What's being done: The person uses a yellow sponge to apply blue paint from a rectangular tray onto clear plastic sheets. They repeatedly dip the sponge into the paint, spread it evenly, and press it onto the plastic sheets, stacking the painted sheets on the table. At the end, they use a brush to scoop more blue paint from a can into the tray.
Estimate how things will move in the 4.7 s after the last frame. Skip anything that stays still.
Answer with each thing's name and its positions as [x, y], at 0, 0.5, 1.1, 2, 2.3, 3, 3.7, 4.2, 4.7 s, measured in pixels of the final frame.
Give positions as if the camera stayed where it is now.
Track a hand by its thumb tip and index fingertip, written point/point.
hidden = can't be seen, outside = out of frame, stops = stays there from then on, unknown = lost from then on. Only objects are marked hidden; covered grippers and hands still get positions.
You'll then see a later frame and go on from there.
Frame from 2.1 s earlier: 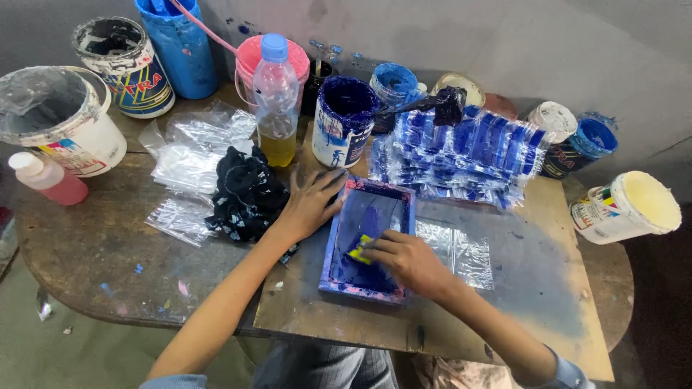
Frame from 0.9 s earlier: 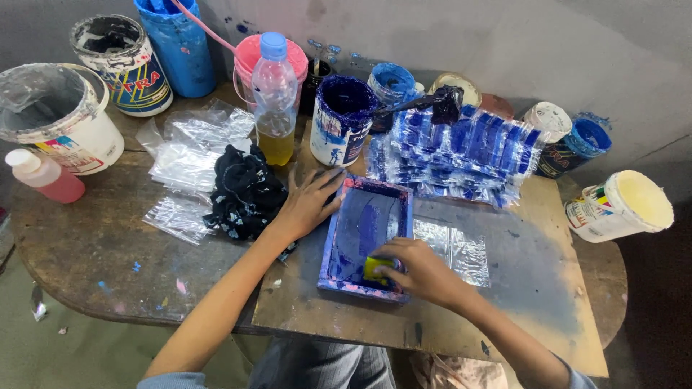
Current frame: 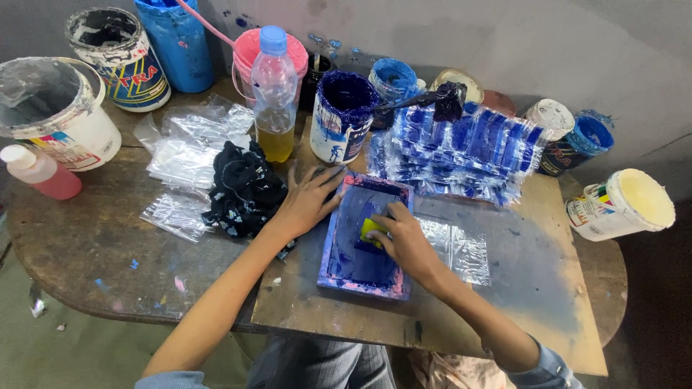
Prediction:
yellow sponge squeegee: [372, 231] [373, 204] [381, 185] [377, 233] [386, 236] [379, 228] [372, 219] [369, 269] [401, 198]
right hand: [369, 233]/[373, 222] [371, 205]/[376, 194] [375, 187]/[381, 181] [372, 229]/[380, 223] [382, 232]/[394, 228] [381, 192]/[379, 184] [381, 224]/[376, 223] [379, 276]/[369, 268] [401, 199]/[408, 185]

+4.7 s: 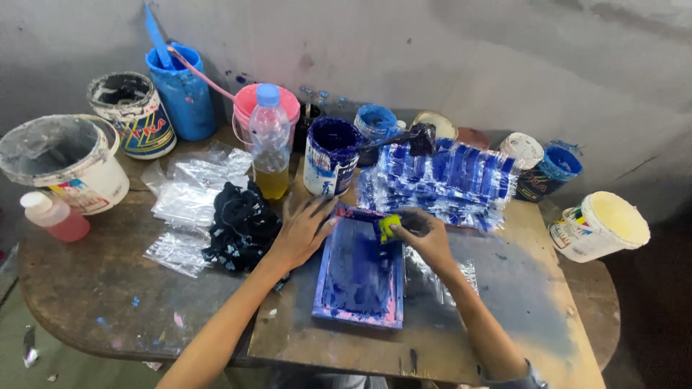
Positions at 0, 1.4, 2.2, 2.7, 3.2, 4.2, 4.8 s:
yellow sponge squeegee: [389, 227] [410, 213] stops
left hand: [335, 218]/[339, 198] [344, 231]/[329, 217] [344, 228]/[327, 220] [344, 226]/[327, 221] [339, 228]/[326, 222] stops
right hand: [389, 227]/[395, 215] [412, 219]/[408, 212] [417, 235]/[412, 218] [407, 241]/[408, 220] stops

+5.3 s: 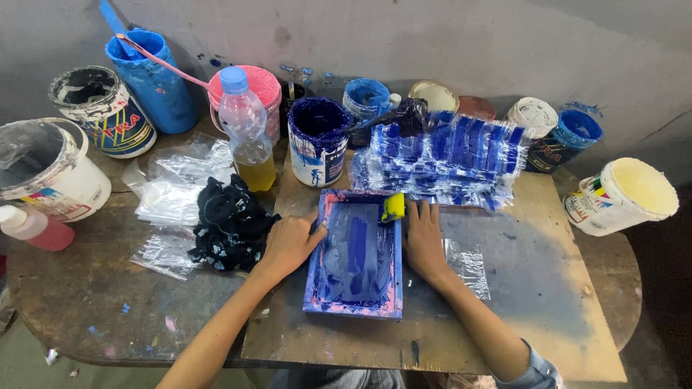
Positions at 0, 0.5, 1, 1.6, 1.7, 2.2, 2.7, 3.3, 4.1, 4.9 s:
blue rectangular screen frame (tray): [355, 252] [354, 252] [355, 252] [355, 252] [355, 252] [354, 251] [354, 249] [355, 247] [318, 242] [287, 238]
left hand: [325, 218]/[317, 210] [325, 221]/[317, 210] [323, 220]/[317, 210] [324, 223]/[318, 212] [322, 222]/[316, 212] [322, 220]/[315, 208] [324, 222]/[317, 210] [323, 219]/[318, 217] [299, 213]/[294, 208] [260, 205]/[262, 190]
right hand: [399, 229]/[403, 204] [400, 227]/[404, 205] [399, 229]/[403, 205] [402, 228]/[404, 205] [401, 228]/[404, 204] [403, 229]/[404, 204] [403, 231]/[401, 203] [405, 230]/[402, 201] [404, 215]/[407, 196] [386, 247]/[380, 236]

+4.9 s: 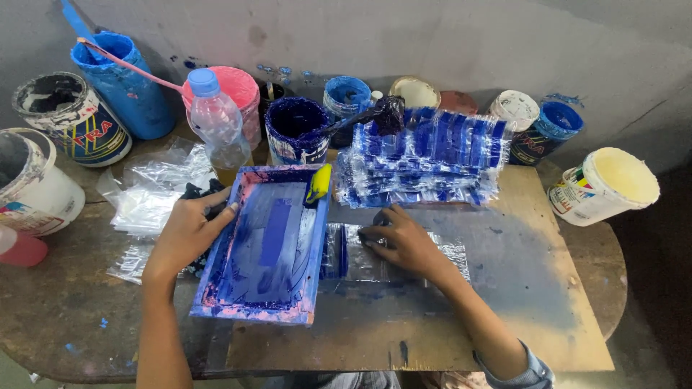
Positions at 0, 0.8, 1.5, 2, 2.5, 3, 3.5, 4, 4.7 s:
yellow sponge squeegee: [319, 184] [319, 184] [319, 184] [319, 184] [319, 184] [401, 211] [386, 204] [382, 206] [382, 211]
blue rectangular screen frame (tray): [268, 242] [356, 249] [372, 252] stops
left hand: [239, 210]/[241, 193] [324, 219]/[315, 208] [340, 219]/[327, 211] [341, 219]/[329, 212] [342, 221]/[330, 212] [334, 214]/[335, 196] [333, 217]/[338, 201] [332, 218]/[336, 201] [335, 224]/[336, 201]
right hand: [372, 246]/[366, 236] [404, 198]/[396, 185] [398, 205]/[406, 202] [397, 207]/[408, 204] [394, 211]/[409, 208] [403, 209]/[416, 186] [395, 204]/[391, 202] [395, 209]/[394, 204] [397, 213]/[391, 214]

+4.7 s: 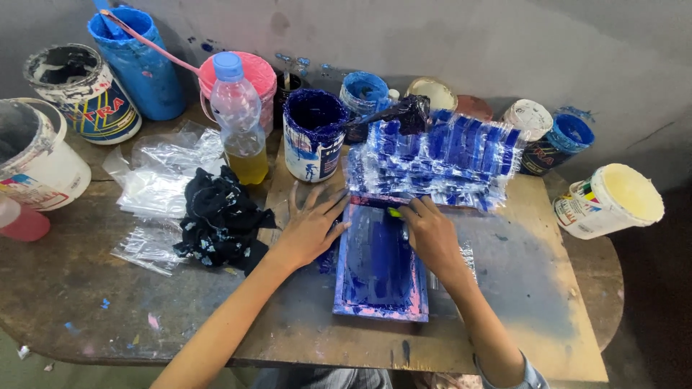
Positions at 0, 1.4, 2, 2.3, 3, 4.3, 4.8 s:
yellow sponge squeegee: [396, 213] [383, 265] [374, 200] [371, 211] [382, 284] [387, 282] [351, 289]
right hand: [408, 215]/[401, 216] [393, 270]/[395, 251] [386, 204]/[385, 203] [385, 215]/[382, 216] [409, 291]/[390, 281] [411, 289]/[401, 286] [375, 287]/[361, 288]

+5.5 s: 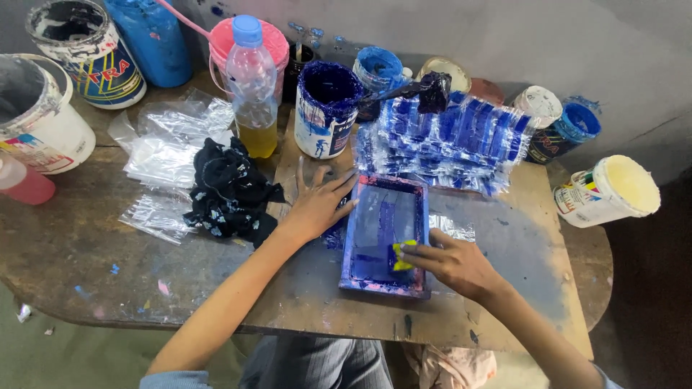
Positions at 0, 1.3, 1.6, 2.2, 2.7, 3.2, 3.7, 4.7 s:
yellow sponge squeegee: [404, 255] [406, 257] [428, 191] [423, 198] stops
left hand: [355, 200]/[356, 177] [358, 200]/[358, 176] [337, 180]/[331, 174] [328, 190]/[326, 183] [330, 194]/[329, 189] [334, 190]/[329, 183] [341, 192]/[331, 172] [339, 191]/[320, 159]
right hand: [422, 256]/[406, 257] [409, 263]/[403, 249] [433, 187]/[433, 174] [424, 196]/[429, 183] [426, 197]/[433, 178] [432, 194]/[435, 178] [431, 205]/[436, 176] [422, 223]/[424, 189]

